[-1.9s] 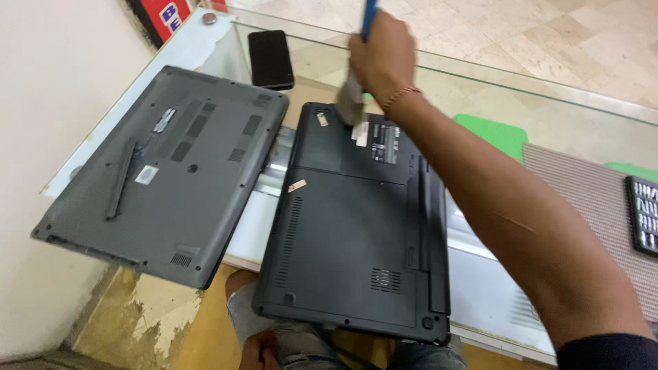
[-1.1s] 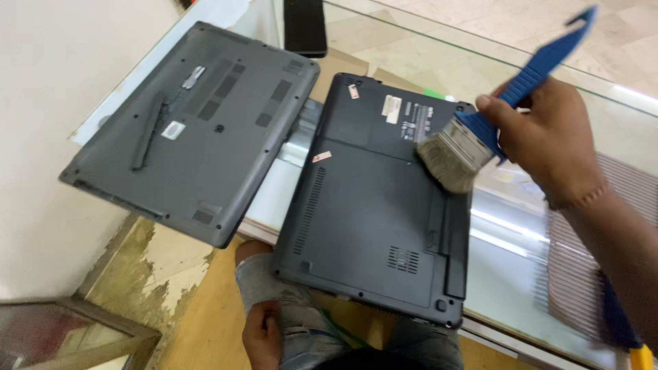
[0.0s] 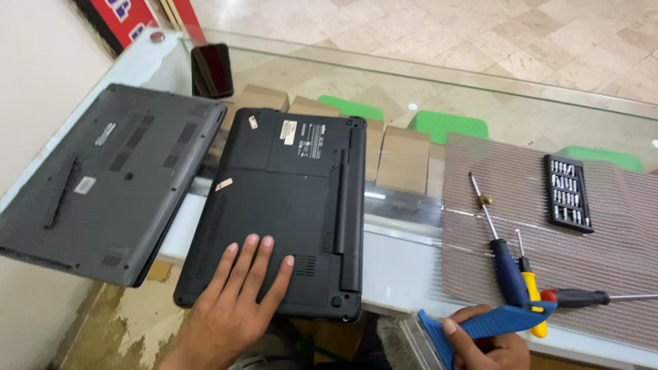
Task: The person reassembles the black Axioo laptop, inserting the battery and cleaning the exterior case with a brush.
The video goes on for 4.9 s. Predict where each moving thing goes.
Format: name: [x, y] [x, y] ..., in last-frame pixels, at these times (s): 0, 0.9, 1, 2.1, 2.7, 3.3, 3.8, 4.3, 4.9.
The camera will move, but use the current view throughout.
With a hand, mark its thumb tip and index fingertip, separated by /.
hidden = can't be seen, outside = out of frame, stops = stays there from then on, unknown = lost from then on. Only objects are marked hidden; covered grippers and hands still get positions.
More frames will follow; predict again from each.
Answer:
black Axioo laptop: [280, 211] [225, 25] [247, 51] [266, 119] [314, 187] [318, 194] [324, 199] [335, 192] [330, 200]
blue-handled paintbrush: [458, 331] [449, 368] outside [466, 315] [533, 304] [376, 180] [452, 240] [371, 262] [406, 94]
left hand: [276, 287]/[291, 260] outside outside [174, 126]/[177, 114] [225, 191]/[236, 190] [240, 195]/[226, 211] [244, 200]/[224, 225] [252, 202]/[232, 225] [187, 239]/[208, 239]

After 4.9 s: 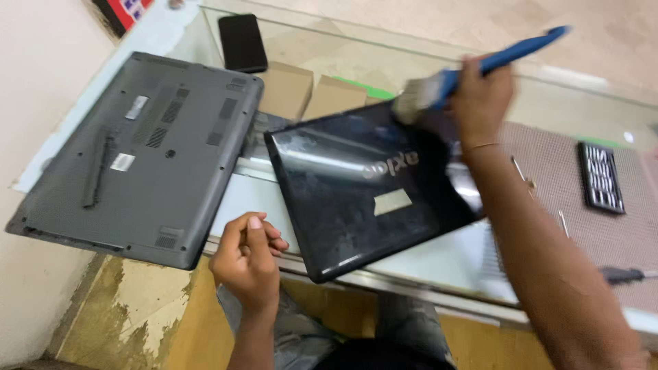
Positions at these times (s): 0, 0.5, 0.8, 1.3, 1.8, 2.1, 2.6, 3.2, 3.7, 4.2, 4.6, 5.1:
black Axioo laptop: [382, 183] [382, 183] [382, 183] [382, 183] [382, 183] [382, 183] [386, 181] [347, 178] [360, 175] [354, 175] [350, 174] [358, 173]
blue-handled paintbrush: [465, 77] [295, 124] [298, 74] [314, 26] [331, 104] [410, 55] [514, 40] [532, 169] [429, 105] [584, 114] [560, 148] [561, 126]
left hand: [251, 220]/[269, 220] [253, 231]/[264, 220] [252, 235]/[264, 224] [252, 237]/[263, 224] [252, 234]/[262, 224] [257, 237]/[265, 225] [347, 274]/[327, 228] [269, 240]/[251, 205] [290, 233]/[267, 200] [279, 235]/[257, 200] [276, 232]/[256, 200] [287, 234]/[264, 198]
right hand: [470, 54]/[472, 65] [283, 120]/[289, 122] [284, 64]/[290, 69] [305, 2]/[310, 20] [318, 100]/[331, 96] [408, 34]/[406, 60] [513, 33]/[512, 29] [526, 167]/[517, 169] [425, 94]/[429, 110] [573, 101]/[565, 121] [555, 139]/[553, 144] [551, 121]/[550, 124]

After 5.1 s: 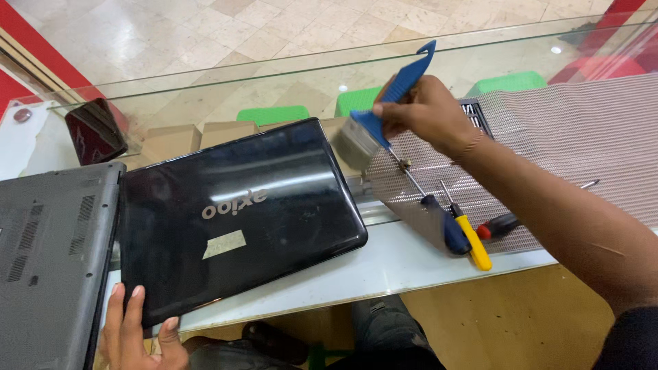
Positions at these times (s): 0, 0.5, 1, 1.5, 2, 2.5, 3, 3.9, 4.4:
blue-handled paintbrush: [385, 111] [397, 236] outside [419, 227] [137, 337] [424, 146] [180, 114] [238, 113] [373, 193]
left hand: [169, 317]/[138, 289] [166, 314]/[137, 287] [149, 351]/[111, 317] [146, 341]/[104, 316] [139, 340]/[84, 321] [159, 334]/[128, 312] [157, 332]/[132, 311] [151, 331]/[133, 306] [195, 331]/[178, 269]
right hand: [372, 110]/[376, 111] [376, 243]/[385, 238] outside [411, 211]/[416, 217] [119, 350]/[138, 331] [412, 138]/[414, 150] [177, 113]/[170, 110] [230, 96]/[251, 122] [340, 160]/[358, 180]

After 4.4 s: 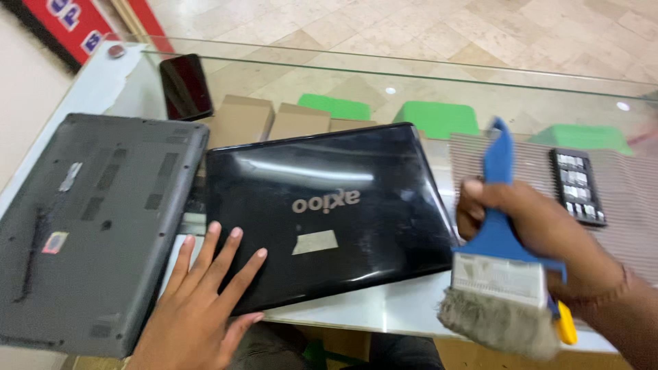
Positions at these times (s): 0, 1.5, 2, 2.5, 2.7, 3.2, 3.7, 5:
black Axioo laptop: [325, 216] [326, 192] [328, 181] [320, 189] [314, 199] [314, 190] [322, 191] [309, 194]
blue-handled paintbrush: [500, 236] [472, 322] [493, 104] [288, 147] [250, 131] [249, 213] [332, 258] [514, 175]
left hand: [260, 318]/[264, 253] [152, 15]/[146, 32] [197, 201]/[191, 176] [268, 314]/[249, 299] [261, 323]/[235, 313] [294, 334]/[183, 321] [288, 326]/[228, 308] [253, 327]/[211, 301]
right hand: [469, 190]/[480, 216] [452, 290]/[446, 307] [465, 79]/[482, 104] [269, 123]/[282, 155] [228, 115]/[257, 136] [211, 223]/[227, 219] [310, 239]/[326, 257] [520, 156]/[507, 171]

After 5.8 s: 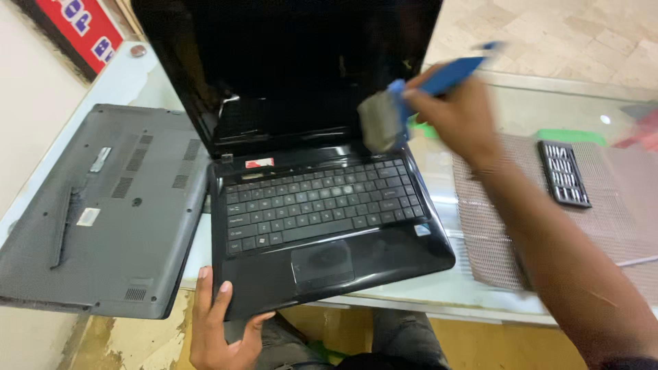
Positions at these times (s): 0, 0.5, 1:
blue-handled paintbrush: [416, 95] [249, 42] [215, 18]
right hand: [404, 93]/[408, 90] [238, 57]/[238, 39] [199, 29]/[199, 11]

